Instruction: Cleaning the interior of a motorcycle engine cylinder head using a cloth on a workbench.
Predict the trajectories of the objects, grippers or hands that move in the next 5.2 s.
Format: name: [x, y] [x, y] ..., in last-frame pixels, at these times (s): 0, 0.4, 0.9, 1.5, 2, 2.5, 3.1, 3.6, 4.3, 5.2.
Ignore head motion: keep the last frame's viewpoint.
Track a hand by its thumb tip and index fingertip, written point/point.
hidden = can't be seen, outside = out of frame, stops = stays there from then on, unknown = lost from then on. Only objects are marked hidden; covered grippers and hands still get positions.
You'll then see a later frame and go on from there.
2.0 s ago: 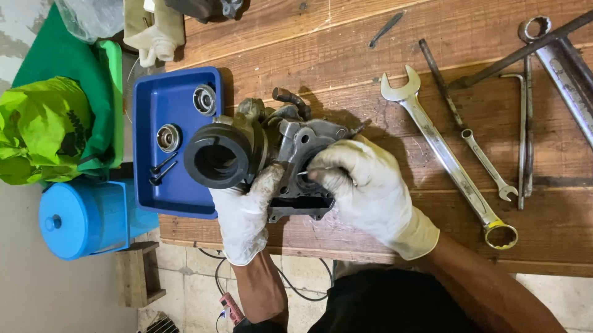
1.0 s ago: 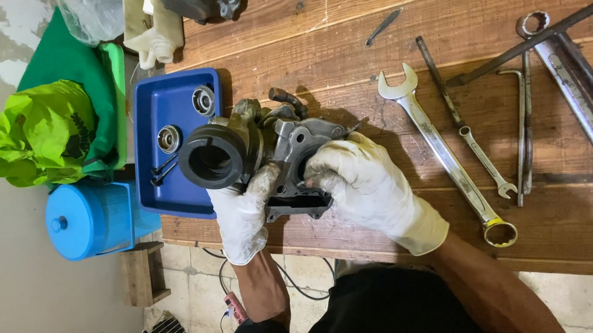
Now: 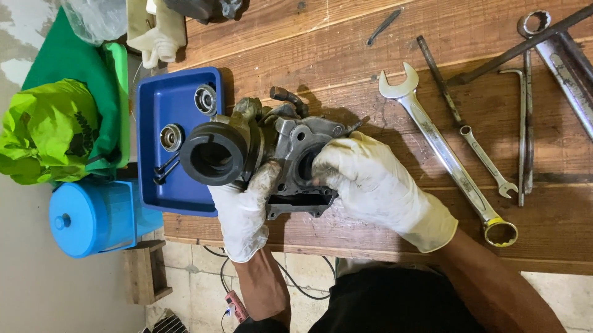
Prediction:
thin metal scraper blade: [314, 179] [316, 154] [332, 142] [332, 143] [349, 151] [317, 153] [309, 164] [301, 174] [302, 181] [302, 184]
left hand: [276, 162]/[235, 123] [276, 159]/[230, 116] [276, 160]/[232, 117] [277, 165]/[240, 120] [281, 161]/[249, 122] [280, 161]/[248, 122] [278, 162]/[241, 120] [287, 164]/[251, 123] [276, 161]/[240, 120] [272, 160]/[237, 120]
right hand: [328, 173]/[317, 173] [317, 154]/[321, 147] [332, 143]/[339, 139] [334, 146]/[343, 141] [332, 144]/[334, 147] [324, 153]/[322, 155] [311, 161]/[310, 159] [309, 169]/[308, 172] [308, 178]/[310, 179] [309, 180]/[312, 182]

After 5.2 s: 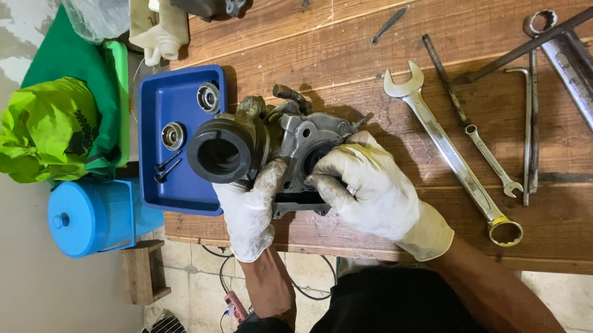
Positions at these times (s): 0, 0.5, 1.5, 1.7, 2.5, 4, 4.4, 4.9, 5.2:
gray engine cylinder head with black rubber intake: [293, 150] [293, 150] [293, 151] [292, 149] [295, 156] [278, 113] [281, 97] [278, 98] [277, 97]
thin metal scraper blade: [308, 182] [323, 183] [332, 171] [369, 154] [365, 140] [333, 112] [325, 99] [310, 98] [313, 94]
left hand: [278, 158]/[242, 117] [285, 157]/[252, 117] [290, 153]/[260, 117] [274, 165]/[245, 137] [285, 162]/[219, 122] [285, 63]/[279, 50] [300, 46]/[299, 41] [296, 50]/[290, 45] [294, 45]/[289, 43]
right hand: [314, 178]/[318, 180] [330, 181]/[332, 184] [335, 173]/[341, 176] [370, 152]/[373, 157] [373, 146]/[360, 132] [341, 117]/[339, 105] [334, 104]/[329, 94] [320, 97]/[315, 92] [327, 98]/[319, 96]

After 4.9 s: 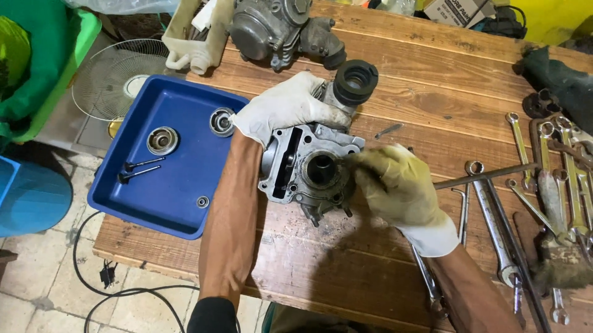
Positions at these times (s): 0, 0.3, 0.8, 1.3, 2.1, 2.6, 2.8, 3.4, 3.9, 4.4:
gray engine cylinder head with black rubber intake: [320, 152] [319, 151] [319, 148] [319, 151] [318, 149] [318, 150] [318, 149] [317, 147] [316, 163] [316, 165]
thin metal scraper blade: [347, 162] [351, 160] [349, 167] [345, 168] [338, 175] [347, 179] [349, 180] [345, 188] [346, 178] [340, 177]
left hand: [354, 125]/[345, 118] [353, 121]/[346, 117] [351, 118]/[343, 115] [349, 121]/[343, 118] [352, 120]/[346, 115] [350, 122]/[344, 117] [349, 122]/[344, 116] [346, 119]/[343, 110] [342, 136]/[329, 128] [341, 137]/[326, 127]
right hand: [354, 164]/[355, 160] [360, 166]/[357, 163] [352, 173]/[351, 171] [360, 171]/[357, 164] [344, 180]/[340, 175] [352, 186]/[348, 191] [352, 190]/[350, 188] [343, 196]/[341, 193] [358, 188]/[356, 173] [350, 188]/[349, 171]

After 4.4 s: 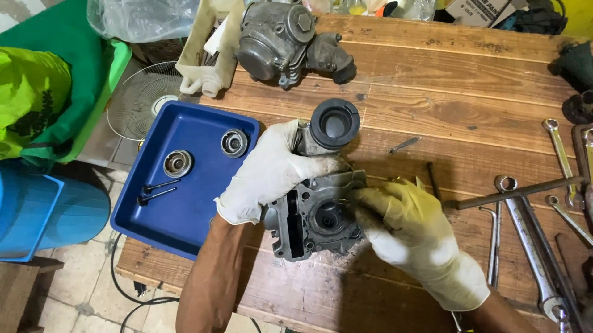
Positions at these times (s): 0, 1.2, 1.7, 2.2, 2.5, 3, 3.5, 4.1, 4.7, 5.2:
gray engine cylinder head with black rubber intake: [318, 192] [314, 196] [314, 198] [314, 198] [312, 196] [313, 194] [315, 198] [316, 197] [311, 196] [309, 205]
thin metal scraper blade: [347, 202] [321, 225] [320, 222] [318, 218] [334, 206] [325, 216] [325, 219] [319, 218] [320, 226] [348, 220]
left hand: [342, 163]/[328, 151] [337, 168]/[331, 151] [335, 171]/[327, 154] [333, 175]/[326, 156] [329, 173]/[326, 148] [334, 165]/[326, 147] [335, 169]/[327, 150] [334, 170]/[328, 149] [331, 173]/[324, 151] [321, 179]/[310, 157]
right hand: [357, 212]/[356, 195] [343, 228]/[338, 223] [340, 244]/[337, 224] [372, 194]/[328, 208] [343, 225]/[342, 222] [339, 235]/[336, 223] [342, 237]/[337, 222] [339, 238]/[333, 223] [335, 236]/[331, 229] [372, 231]/[364, 232]

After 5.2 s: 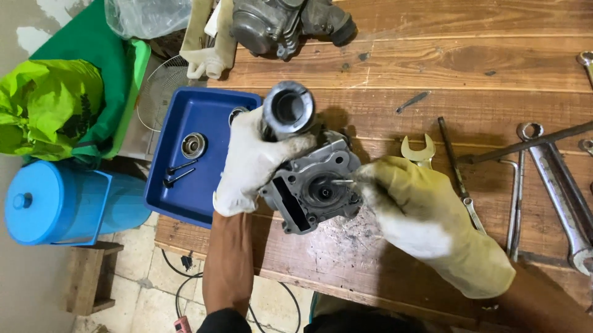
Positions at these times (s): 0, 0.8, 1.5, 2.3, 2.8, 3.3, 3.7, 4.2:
gray engine cylinder head with black rubber intake: [304, 168] [328, 200] [315, 205] stops
thin metal scraper blade: [347, 181] [349, 226] [339, 231] [339, 241] [337, 231] hidden hidden hidden
left hand: [313, 142]/[301, 121] [316, 189]/[295, 161] [307, 200]/[275, 160] [308, 198]/[274, 160] [305, 197]/[271, 160] [307, 196]/[277, 160] stops
right hand: [371, 190]/[363, 191] [363, 244]/[366, 230] [349, 253]/[356, 236] [348, 255]/[348, 245] [353, 249]/[351, 234] [358, 246]/[341, 229] [356, 246]/[332, 229] [358, 244]/[338, 230]

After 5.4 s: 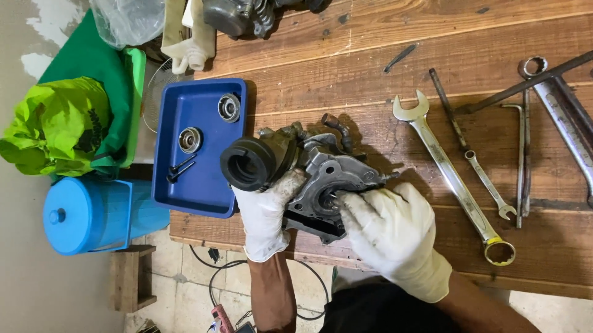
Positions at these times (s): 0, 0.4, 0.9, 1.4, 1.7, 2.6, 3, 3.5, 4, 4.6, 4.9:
thin metal scraper blade: [335, 196] [327, 205] hidden hidden hidden [331, 196] [332, 201] [334, 207] [325, 204] hidden hidden
right hand: [340, 209]/[345, 197] [338, 213]/[340, 203] [356, 230]/[333, 200] [342, 222]/[330, 200] [343, 219]/[330, 199] [341, 214]/[341, 196] [339, 219]/[331, 199] [358, 229]/[347, 206] [348, 228]/[332, 202] [364, 234]/[338, 206] [354, 233]/[336, 206]

